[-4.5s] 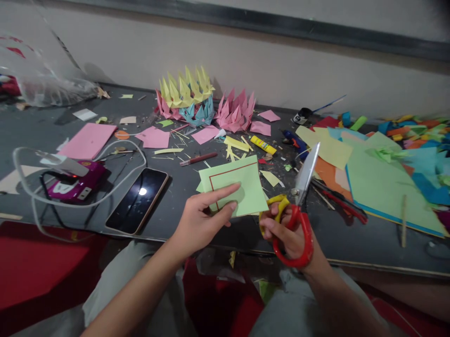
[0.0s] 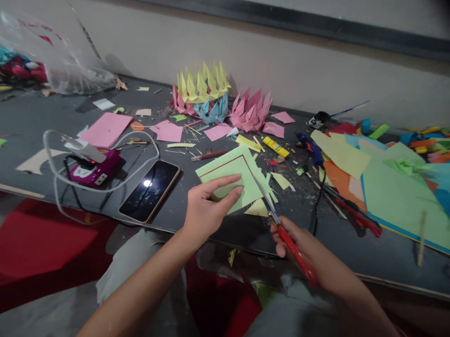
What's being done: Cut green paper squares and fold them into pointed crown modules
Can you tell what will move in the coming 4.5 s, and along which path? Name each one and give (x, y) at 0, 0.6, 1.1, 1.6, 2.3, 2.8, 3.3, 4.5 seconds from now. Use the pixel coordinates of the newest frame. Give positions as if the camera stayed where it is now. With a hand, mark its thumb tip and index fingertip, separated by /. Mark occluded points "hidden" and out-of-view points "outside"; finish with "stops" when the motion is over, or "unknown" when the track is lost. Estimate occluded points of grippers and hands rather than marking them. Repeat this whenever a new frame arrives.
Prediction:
stack of green paper squares: (231, 179) (235, 182) (237, 184) (240, 187) (243, 190) (248, 196) (252, 202) (267, 215)
red and yellow scissors: (280, 229) (275, 223) (274, 224) (274, 225) (276, 225) (280, 227) (294, 219) (330, 205)
left hand: (240, 188)/(240, 178) (241, 191)/(243, 180) (245, 195)/(245, 183) (248, 199)/(251, 186) (251, 203)/(254, 189) (256, 208)/(260, 196) (259, 213)/(264, 203) (259, 230)/(271, 223)
right hand: (273, 236)/(269, 237) (272, 237)/(269, 235) (269, 234)/(267, 233) (267, 231)/(263, 232) (267, 232)/(264, 231) (268, 230)/(263, 230) (275, 220)/(272, 219) (290, 207)/(296, 205)

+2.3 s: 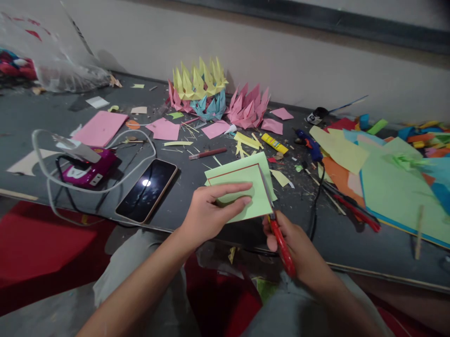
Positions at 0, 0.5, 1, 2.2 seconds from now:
stack of green paper squares: (241, 188) (246, 195) (251, 201) (266, 213)
red and yellow scissors: (275, 223) (279, 225) (293, 216) (329, 202)
left hand: (249, 202)/(253, 187) (255, 206)/(259, 194) (258, 212)/(263, 202) (258, 228)/(270, 221)
right hand: (266, 230)/(263, 229) (267, 228)/(263, 228) (274, 218)/(271, 217) (289, 205)/(296, 202)

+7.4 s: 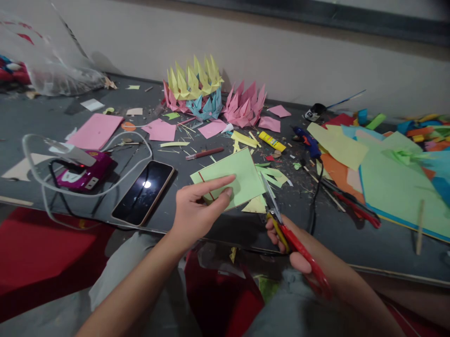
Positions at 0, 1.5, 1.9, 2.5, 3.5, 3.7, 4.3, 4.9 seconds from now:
stack of green paper squares: (230, 180) (228, 180) (227, 178) (239, 187) (246, 227) (242, 225) (255, 207) (251, 200)
red and yellow scissors: (283, 227) hidden (280, 223) (301, 214) (287, 214) (284, 214) (321, 197) (317, 201)
left hand: (229, 191)/(233, 179) (227, 191)/(232, 178) (226, 189)/(230, 177) (234, 193)/(240, 184) (243, 214)/(247, 211) (243, 210)/(245, 202) (229, 192)/(230, 171) (253, 202)/(252, 205)

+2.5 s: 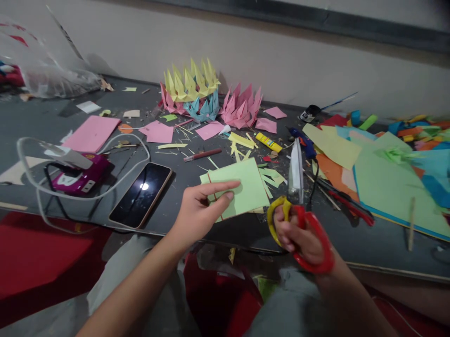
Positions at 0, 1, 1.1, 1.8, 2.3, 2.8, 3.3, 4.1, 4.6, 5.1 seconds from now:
stack of green paper squares: (237, 188) (244, 228) (240, 226) (253, 208) (249, 200) (247, 207) (248, 205) (216, 175) (217, 178) (250, 204)
red and yellow scissors: (297, 213) (284, 214) (281, 214) (316, 197) (313, 200) (288, 202) (293, 203) (281, 226) (276, 227) (307, 201)
left hand: (231, 194)/(238, 185) (241, 215)/(245, 212) (240, 211)/(243, 203) (226, 193)/(228, 172) (250, 202)/(250, 205) (242, 209)/(257, 205) (246, 207)/(253, 205) (220, 180)/(224, 183) (220, 181)/(226, 187) (246, 205)/(255, 206)
right hand: (288, 221)/(280, 224) (258, 230)/(268, 223) (258, 225)/(267, 220) (277, 205)/(288, 202) (275, 206)/(287, 202) (260, 210)/(273, 205) (262, 210)/(275, 205) (296, 252)/(254, 231) (268, 224)/(260, 224) (267, 238)/(275, 201)

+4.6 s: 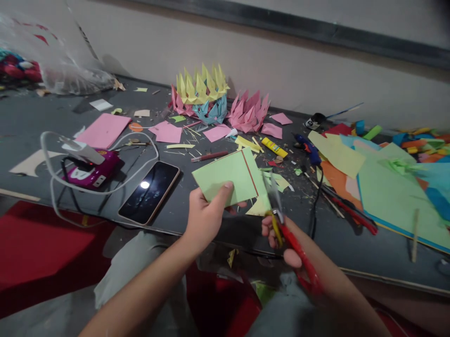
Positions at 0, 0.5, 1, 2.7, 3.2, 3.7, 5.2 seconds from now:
stack of green paper squares: (227, 178) (257, 206) (264, 214) (233, 186) (234, 188) (233, 188) (239, 196)
red and yellow scissors: (283, 229) (315, 205) (310, 207) hidden hidden (280, 232) (277, 231)
left hand: (231, 181)/(235, 187) (253, 207)/(262, 208) (259, 213)/(268, 214) (240, 190)/(240, 189) (242, 192)/(242, 190) (242, 192)/(241, 192) (248, 199)/(247, 194)
right hand: (276, 225)/(266, 225) (274, 239)/(282, 204) (271, 235)/(268, 202) unknown

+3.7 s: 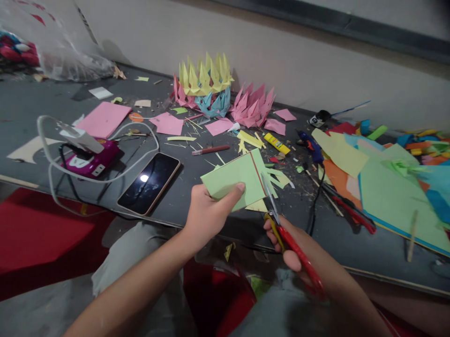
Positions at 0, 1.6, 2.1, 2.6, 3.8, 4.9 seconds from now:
stack of green paper squares: (235, 180) (240, 189) (244, 193) (235, 180) (195, 201) (195, 201)
red and yellow scissors: (279, 227) (276, 225) (284, 219) hidden (322, 198) (322, 198)
bunch of green paper scraps: (277, 178) (277, 178) (277, 178) (277, 178) (251, 177) (233, 265)
left hand: (243, 185)/(242, 185) (249, 192)/(248, 187) (252, 195)/(251, 189) (243, 182)/(240, 173) (227, 198)/(238, 172) (217, 269)/(212, 241)

